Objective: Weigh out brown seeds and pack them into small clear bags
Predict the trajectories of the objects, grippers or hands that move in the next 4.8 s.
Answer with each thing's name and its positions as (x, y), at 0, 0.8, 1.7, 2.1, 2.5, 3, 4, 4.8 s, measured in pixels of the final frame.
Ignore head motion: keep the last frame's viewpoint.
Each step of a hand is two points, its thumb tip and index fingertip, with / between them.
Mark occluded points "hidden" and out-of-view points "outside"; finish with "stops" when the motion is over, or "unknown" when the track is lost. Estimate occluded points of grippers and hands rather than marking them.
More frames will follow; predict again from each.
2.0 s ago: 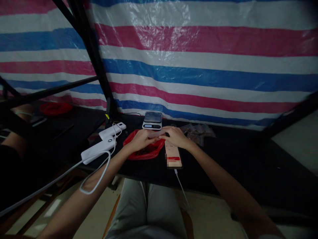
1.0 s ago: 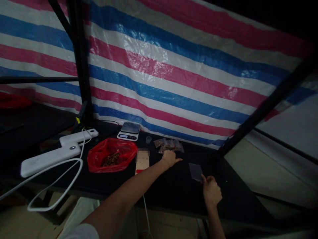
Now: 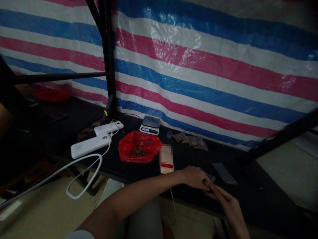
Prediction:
small clear zip bag: (211, 179) (214, 190) (204, 172) (170, 137) (145, 135) (143, 141) (146, 140) (149, 139)
left hand: (210, 192)/(206, 190) (213, 195)/(206, 191) (203, 179)/(199, 174) (154, 137)/(160, 148) (142, 131)/(143, 130) (142, 135)/(144, 136) (140, 144)/(139, 143) (142, 141)/(142, 142)
right hand: (211, 186)/(207, 184) (212, 192)/(212, 194) (198, 177)/(200, 175) (174, 142)/(175, 133) (147, 144)/(151, 127) (149, 137)/(147, 136) (147, 144)/(146, 142) (152, 144)/(152, 145)

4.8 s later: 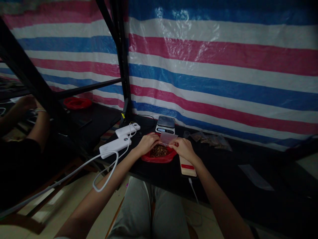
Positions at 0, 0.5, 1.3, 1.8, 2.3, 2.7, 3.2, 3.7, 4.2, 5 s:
small clear zip bag: (167, 139) (170, 139) (191, 140) (221, 145) (266, 176) (255, 174) stops
small clear zip bag: (198, 136) (198, 136) (198, 136) (198, 136) (198, 136) (198, 136) (198, 136) (206, 135) (164, 123) (163, 130)
left hand: (161, 142)/(160, 142) (165, 143)/(164, 141) (184, 137)/(187, 138) (219, 152)/(214, 154) (263, 189)/(261, 191) (243, 178)/(241, 179) (214, 164)/(213, 158) (200, 150)/(198, 150) (166, 127)/(165, 129) (165, 128)/(157, 125)
right hand: (171, 145)/(170, 145) (170, 144)/(170, 141) (191, 141)/(189, 140) (225, 151)/(222, 152) (271, 179)/(275, 180) (272, 180)/(288, 187) (204, 133)/(206, 133) (205, 127)/(206, 128) (167, 132)/(166, 132) (166, 133)/(164, 127)

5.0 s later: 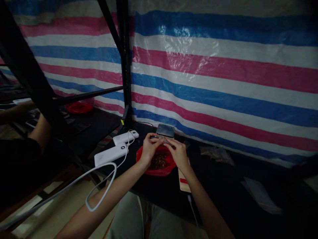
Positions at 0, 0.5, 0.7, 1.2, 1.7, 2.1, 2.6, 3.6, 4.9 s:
small clear zip bag: (162, 140) (160, 148) (160, 149) (160, 150) (161, 147) (163, 142) (168, 141) (159, 155) (160, 152)
left hand: (164, 139)/(156, 135) (163, 140)/(155, 136) (163, 142)/(157, 137) (163, 142)/(159, 138) (162, 144)/(162, 136) (163, 145)/(162, 135) (161, 145)/(157, 139) (158, 148)/(158, 147) (156, 148)/(157, 148)
right hand: (166, 144)/(163, 137) (161, 146)/(159, 143) (162, 146)/(160, 144) (162, 146)/(159, 144) (162, 144)/(162, 144) (165, 143)/(163, 140) (174, 141)/(171, 138) (165, 150)/(163, 148) (163, 153)/(164, 150)

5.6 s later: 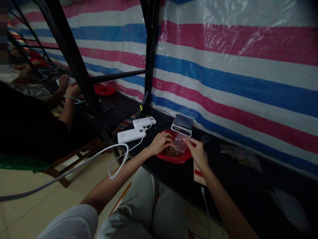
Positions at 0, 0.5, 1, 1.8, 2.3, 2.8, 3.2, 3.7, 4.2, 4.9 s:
small clear zip bag: (180, 143) (184, 142) (185, 144) (178, 142) (180, 140) (182, 145) (195, 147) (282, 175) outside (303, 210)
left hand: (175, 146)/(173, 145) (176, 143)/(175, 142) (176, 143)/(174, 144) (173, 144)/(171, 144) (173, 141)/(173, 143) (175, 144)/(176, 144) (184, 145)/(180, 145) (252, 178)/(243, 181) (270, 204)/(260, 208) (208, 155)/(206, 156)
right hand: (184, 139)/(182, 138) (182, 145)/(180, 143) (184, 147)/(186, 147) (176, 146)/(176, 144) (176, 143)/(177, 144) (180, 146)/(179, 147) (192, 150)/(191, 150) (275, 183)/(265, 180) outside unknown

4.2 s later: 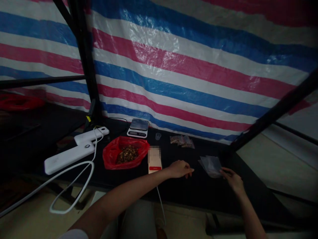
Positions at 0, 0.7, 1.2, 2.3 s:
small clear zip bag: (214, 165) (204, 166) stops
small clear bag of seeds: (175, 139) (175, 139) (174, 139) (130, 142)
left hand: (194, 170)/(191, 176) (154, 150)/(154, 151) (148, 149)/(148, 152) (126, 138)/(127, 141)

